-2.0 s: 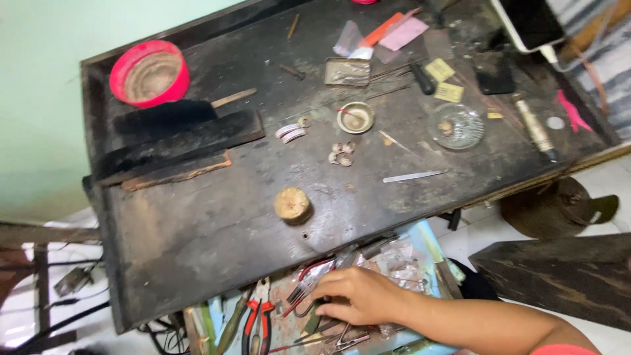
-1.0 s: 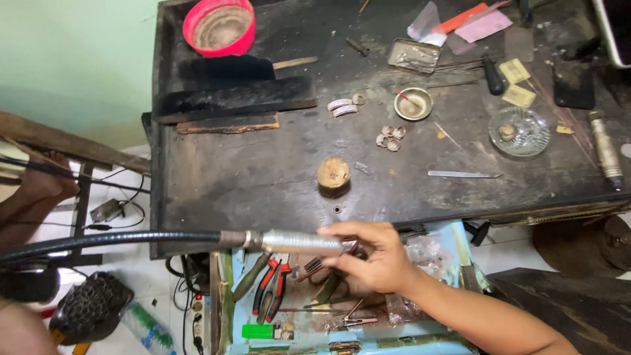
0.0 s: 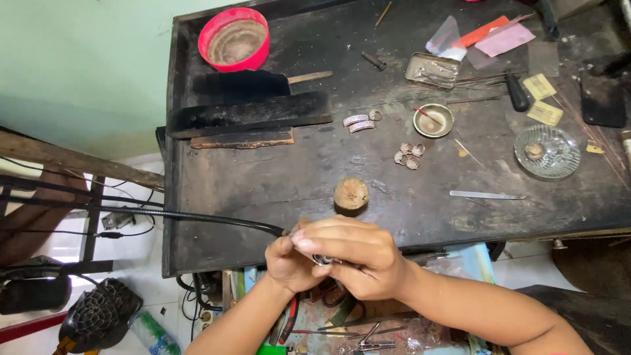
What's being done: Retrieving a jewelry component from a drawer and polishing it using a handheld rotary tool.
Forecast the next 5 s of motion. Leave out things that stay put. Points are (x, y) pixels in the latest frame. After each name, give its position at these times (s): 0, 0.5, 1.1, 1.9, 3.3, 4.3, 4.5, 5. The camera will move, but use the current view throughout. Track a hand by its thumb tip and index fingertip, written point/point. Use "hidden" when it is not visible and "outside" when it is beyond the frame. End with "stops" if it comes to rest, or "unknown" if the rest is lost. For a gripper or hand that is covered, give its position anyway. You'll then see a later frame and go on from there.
silver flex-shaft rotary handpiece: (310, 248) (308, 247) (311, 241) (316, 218) (318, 216) (317, 219) stops
left hand: (290, 242)/(305, 241) (291, 239)/(303, 235) (294, 237)/(305, 231) (292, 223)/(308, 210) (294, 216)/(311, 207) (294, 218)/(311, 212) (293, 219)/(311, 211) (307, 229)/(314, 208)
right hand: (318, 267)/(303, 244) (316, 263)/(302, 244) (320, 250)/(309, 231) (336, 225)/(337, 189) (338, 226)/(335, 194) (333, 226)/(333, 197) (333, 227)/(332, 198) (337, 223)/(334, 191)

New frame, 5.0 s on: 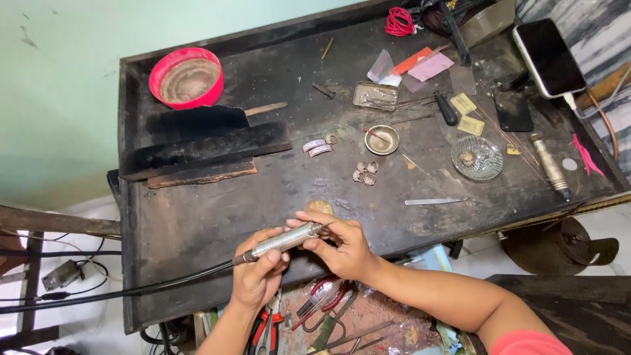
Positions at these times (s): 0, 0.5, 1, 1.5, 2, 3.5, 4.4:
silver flex-shaft rotary handpiece: (283, 242) (283, 246) (247, 249) (202, 235) (210, 239) (215, 214) (217, 204)
small round brownish wax lump: (466, 157) (466, 157) (466, 157) (461, 154) (266, 190) (264, 194) (262, 189)
left hand: (278, 253)/(282, 231) (282, 261)/(283, 234) (252, 257)/(242, 241) (205, 232)/(201, 215) (234, 229)/(220, 225) (235, 196)/(226, 209) (247, 189)/(236, 176)
right hand: (305, 243)/(298, 212) (306, 244)/(300, 216) (378, 210)/(373, 198) (464, 158)/(460, 142) (275, 199)/(261, 184) (270, 205)/(260, 190) (353, 181)/(348, 168)

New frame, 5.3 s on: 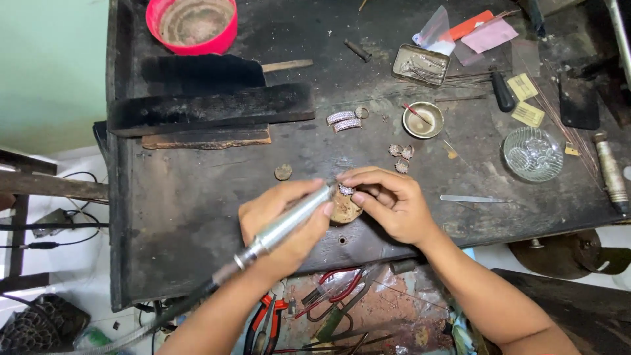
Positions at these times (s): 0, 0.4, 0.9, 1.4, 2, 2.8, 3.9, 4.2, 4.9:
silver flex-shaft rotary handpiece: (291, 220) (293, 238) (296, 241) (297, 240) (297, 240) (316, 245) (286, 229) (286, 230) (292, 232)
left hand: (330, 204)/(321, 181) (327, 216)/(318, 208) (329, 219)/(321, 207) (329, 220)/(320, 210) (330, 218)/(323, 206) (344, 219)/(341, 210) (326, 214)/(319, 201) stops

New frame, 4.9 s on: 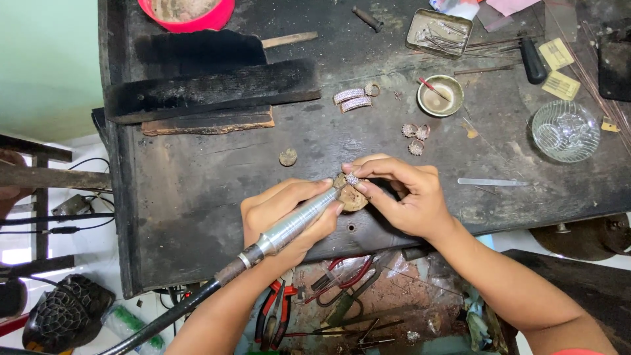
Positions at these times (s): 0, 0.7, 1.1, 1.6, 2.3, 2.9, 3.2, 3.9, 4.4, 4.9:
silver flex-shaft rotary handpiece: (297, 221) (306, 224) (316, 232) (311, 240) (316, 245) (315, 241) (312, 233) (325, 244) (317, 247) (320, 247)
left hand: (338, 202)/(326, 188) (345, 205)/(338, 193) (349, 205)/(346, 194) (341, 213)/(337, 198) (347, 215)/(343, 203) (348, 213)/(344, 200) (347, 206)/(343, 197) (353, 211)/(350, 200) stops

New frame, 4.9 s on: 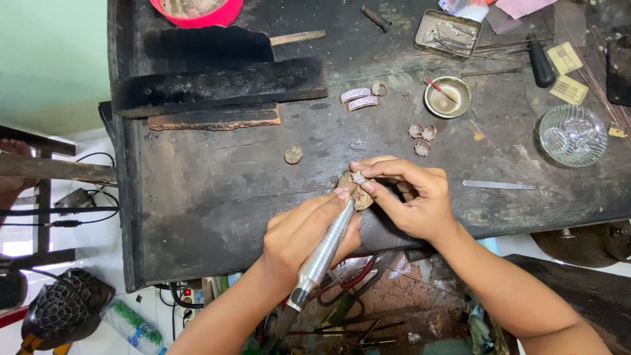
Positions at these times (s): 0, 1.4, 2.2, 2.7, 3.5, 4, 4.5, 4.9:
silver flex-shaft rotary handpiece: (324, 247) (321, 239) (309, 226) (295, 225) (293, 218) (292, 219) (292, 214) (301, 221)
left hand: (357, 214)/(352, 202) (352, 207)/(348, 198) (347, 201)/(343, 192) (339, 203)/(331, 192) (336, 201)/(327, 186) (337, 203)/(328, 186) (340, 203)/(332, 180) (346, 208)/(335, 189)

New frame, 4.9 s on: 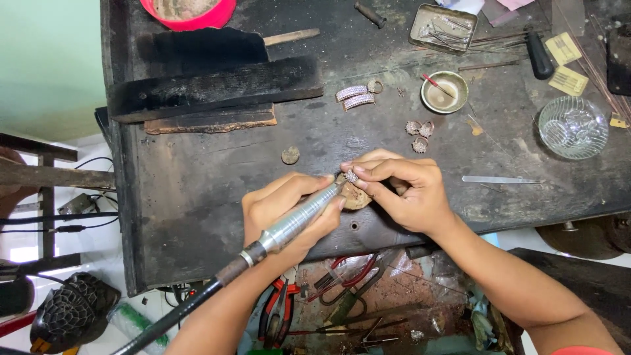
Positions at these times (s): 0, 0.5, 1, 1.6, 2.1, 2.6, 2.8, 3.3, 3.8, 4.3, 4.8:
silver flex-shaft rotary handpiece: (297, 219) (313, 233) (297, 229) (237, 175) (246, 188) (285, 226) (293, 226) (302, 223) (300, 221) stops
ring with flower-shaped stone cluster: (351, 177) (351, 176) (352, 177) (352, 172) (355, 173) (358, 167) (357, 165) (359, 169) stops
left hand: (342, 205)/(330, 186) (348, 205)/(342, 193) (335, 201)/(332, 191) (266, 151)/(264, 163) (269, 151)/(271, 162) (321, 198)/(319, 190) (332, 199)/(326, 189) (342, 199)/(331, 188) (337, 199)/(329, 186) (340, 197)/(332, 185) (343, 199)/(336, 178)
right hand: (354, 179)/(354, 179) (355, 180)/(355, 180) (357, 181)/(357, 176) (362, 178)/(362, 171) (361, 178)/(359, 164) (359, 176)/(364, 161) (353, 178)/(363, 148) (363, 175)/(361, 162) (362, 178)/(363, 165) (361, 181)/(368, 182) (360, 179)/(367, 185)

